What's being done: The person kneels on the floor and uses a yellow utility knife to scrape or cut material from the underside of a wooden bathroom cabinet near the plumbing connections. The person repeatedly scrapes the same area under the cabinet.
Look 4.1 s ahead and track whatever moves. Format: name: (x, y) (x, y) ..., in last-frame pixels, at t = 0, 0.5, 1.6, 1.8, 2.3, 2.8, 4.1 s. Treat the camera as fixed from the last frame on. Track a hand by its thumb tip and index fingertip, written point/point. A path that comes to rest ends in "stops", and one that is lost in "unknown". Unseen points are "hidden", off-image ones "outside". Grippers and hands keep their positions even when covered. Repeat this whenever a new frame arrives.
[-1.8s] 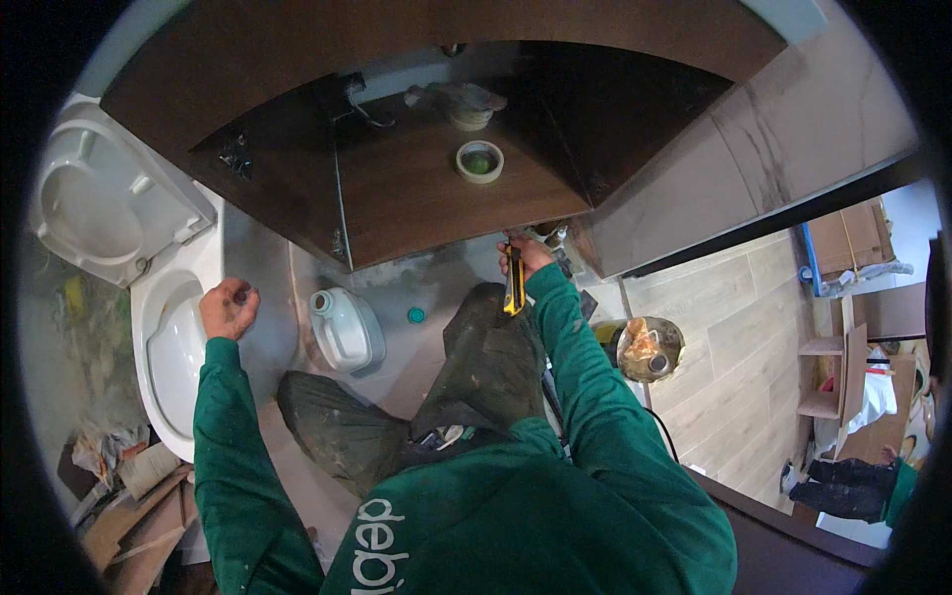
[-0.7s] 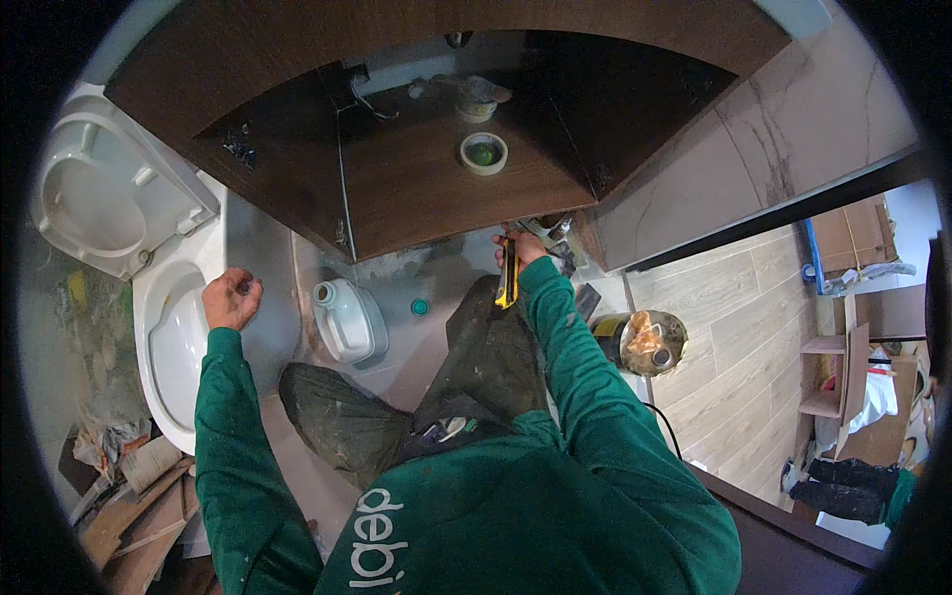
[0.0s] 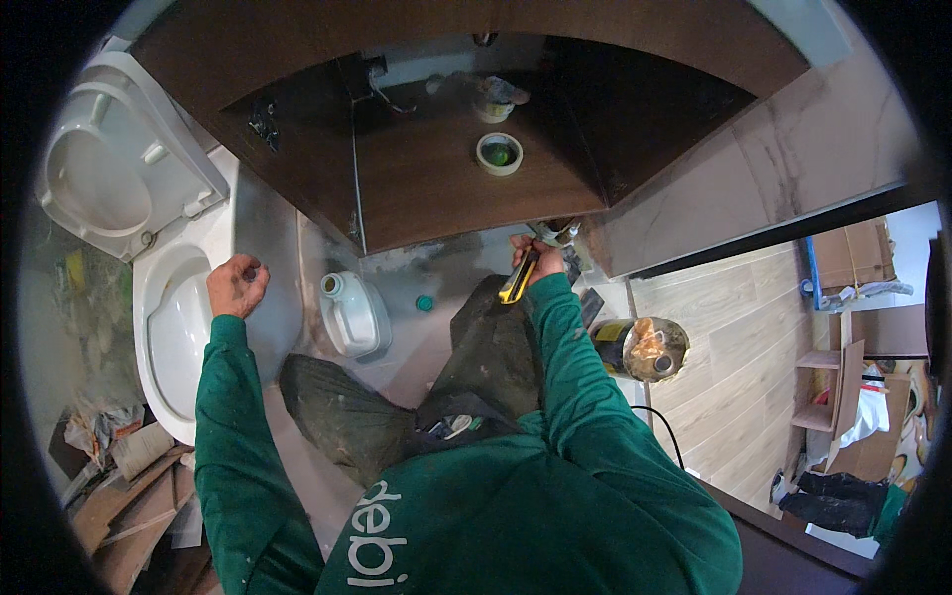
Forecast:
yellow and black utility knife: (519, 275) (504, 265) (512, 270) (510, 270) (507, 271) (510, 276) (500, 333)
right hand: (531, 239)/(522, 236) (532, 237)/(525, 228) (517, 231)/(515, 228) (515, 231)/(515, 224) (510, 232)/(511, 225) (512, 236)/(509, 230) (466, 308)/(449, 286)

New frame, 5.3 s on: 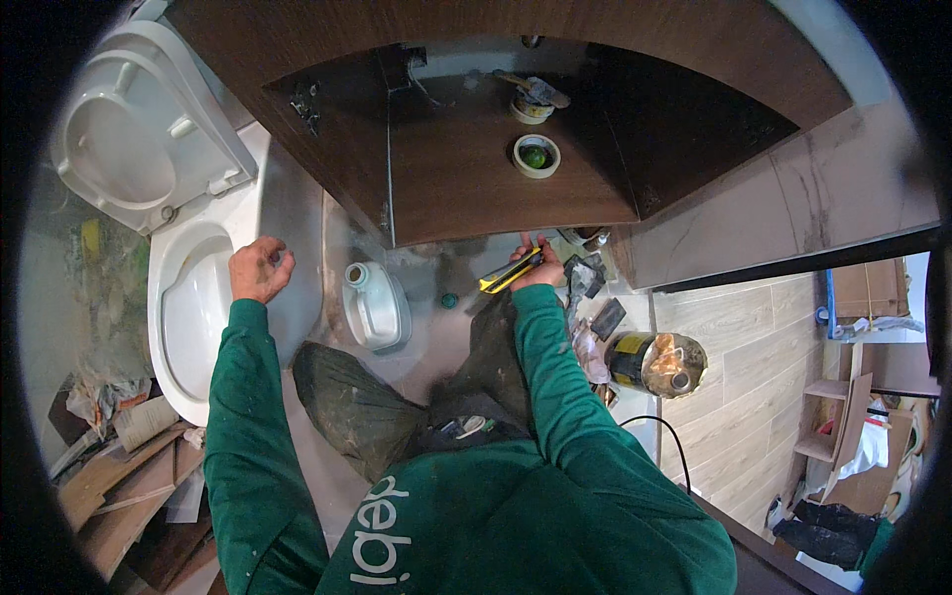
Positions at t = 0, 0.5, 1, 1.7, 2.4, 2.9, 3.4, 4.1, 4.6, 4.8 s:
yellow and black utility knife: (512, 271) (528, 288) (534, 282) (533, 285) (527, 288) (534, 284) (532, 285) (528, 286) (515, 279) (523, 283)
right hand: (549, 246)/(541, 239) (539, 249)/(537, 239) (541, 241)/(543, 235) (537, 242)/(536, 235) (531, 245)/(526, 237) (539, 243)/(533, 233) (535, 242)/(532, 233) (528, 243)/(523, 234) stops

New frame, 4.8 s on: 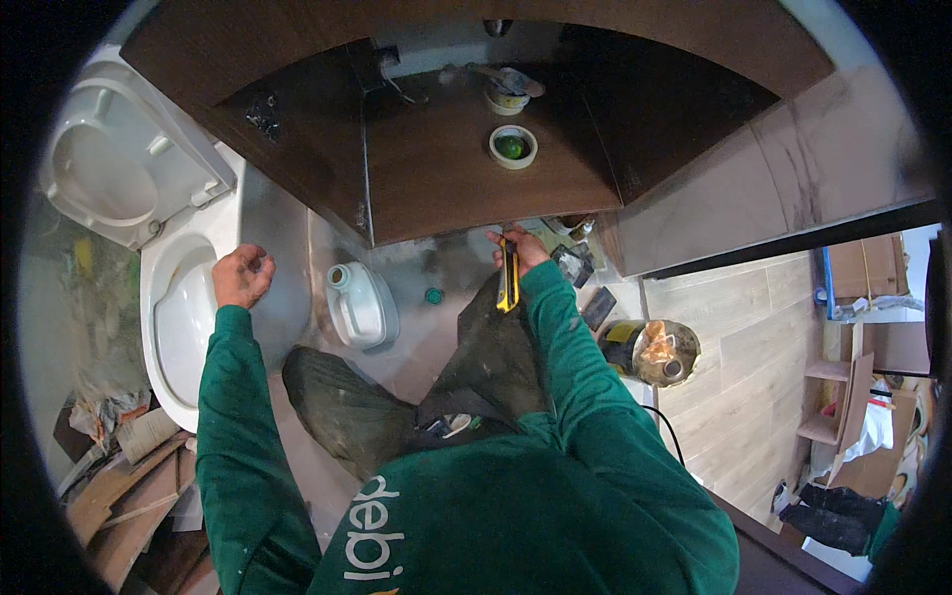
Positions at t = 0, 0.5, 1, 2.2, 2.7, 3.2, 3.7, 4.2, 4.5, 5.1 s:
yellow and black utility knife: (507, 275) (493, 269) (495, 277) (506, 279) (490, 283) (498, 279) (489, 272) (489, 280) (482, 274) (479, 282)
right hand: (506, 232)/(504, 224) (496, 228)/(495, 222) (497, 234)/(496, 228) (530, 245)/(526, 234) (491, 238)/(485, 229) (502, 236)/(498, 227) (494, 229)/(491, 221) (490, 237)/(491, 230) (485, 231)/(486, 226) (481, 237)/(483, 231)

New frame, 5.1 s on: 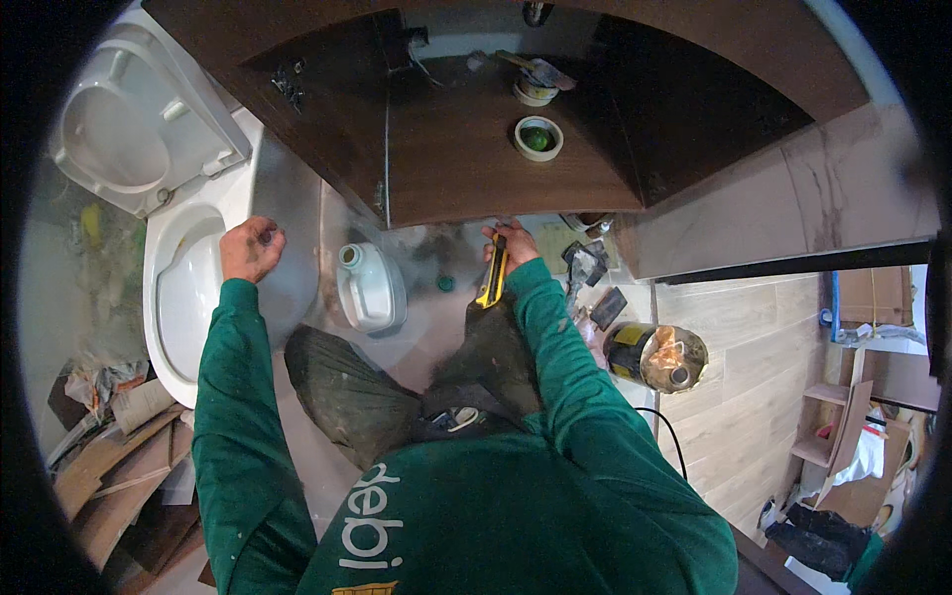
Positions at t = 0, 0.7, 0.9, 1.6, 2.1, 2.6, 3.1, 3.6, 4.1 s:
yellow and black utility knife: (492, 272) (511, 282) (512, 276) (513, 256) (514, 266) (528, 270) (491, 272) (491, 270) (509, 277)
right hand: (498, 227)/(500, 221) (516, 237)/(508, 227) (533, 237)/(523, 228) (544, 227)/(539, 218) (541, 233)/(537, 222) (534, 227)/(532, 216) (494, 229)/(492, 224) (493, 227)/(493, 221) (510, 233)/(502, 222)

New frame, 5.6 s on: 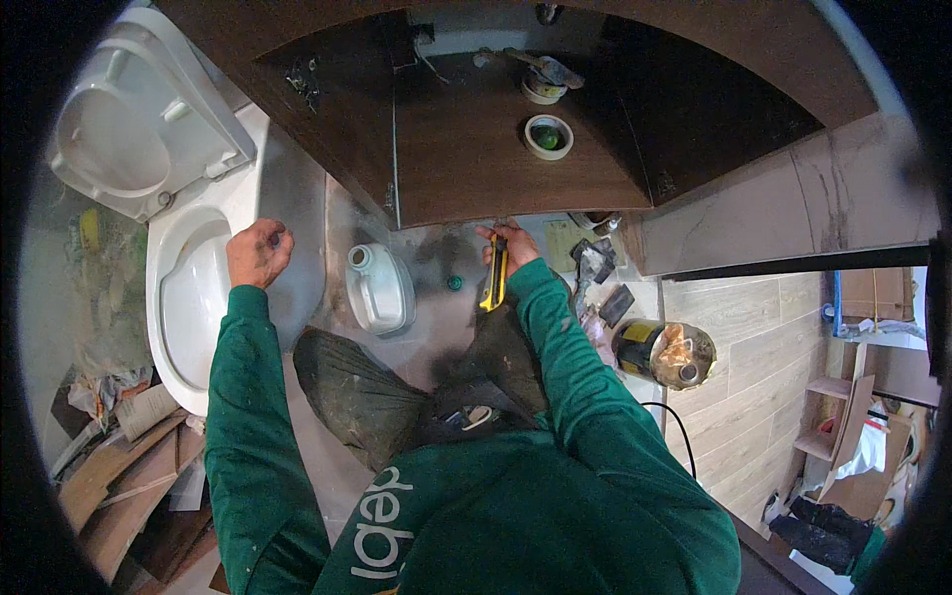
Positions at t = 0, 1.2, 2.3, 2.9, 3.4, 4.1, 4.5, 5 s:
yellow and black utility knife: (494, 272) (485, 271) (477, 277) (481, 292) (507, 314) (498, 380) (486, 395) (506, 370)
left hand: (286, 234)/(280, 231) (285, 235)/(279, 231) (286, 234)/(279, 230) (287, 233)/(281, 231) (288, 233)/(282, 230) (392, 331)/(380, 282) (415, 344)/(419, 324) (388, 322)/(408, 318)
right hand: (500, 228)/(499, 219) (489, 225)/(485, 219) (480, 229)/(477, 220) (473, 248)/(466, 238) (485, 274)/(466, 259) (480, 319)/(428, 303) (466, 349)/(420, 337) (479, 328)/(450, 324)

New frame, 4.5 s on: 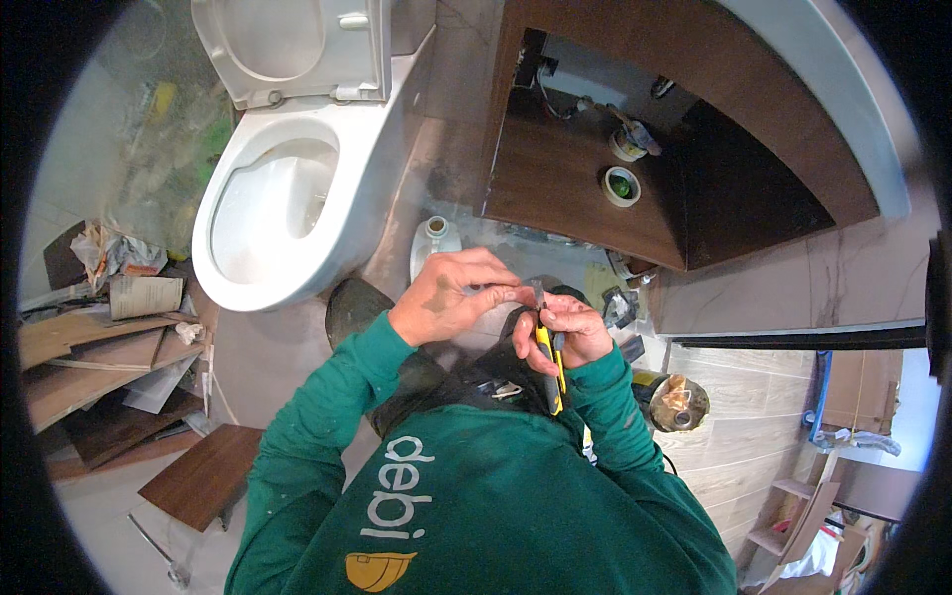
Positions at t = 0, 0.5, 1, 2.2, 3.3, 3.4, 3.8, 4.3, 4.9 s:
yellow and black utility knife: (549, 356) (563, 345) (561, 296) (513, 270) (523, 284) (523, 284) (515, 279) stops
left hand: (506, 294)/(513, 279) (472, 277)/(485, 283) (262, 374)/(255, 370) (395, 180)/(389, 170) stops
right hand: (551, 309)/(504, 294) (554, 303)/(526, 295) (588, 271)/(580, 263) (548, 258)/(545, 245) (539, 247)/(538, 242) (539, 246)/(538, 244) (532, 240)/(532, 238) stops

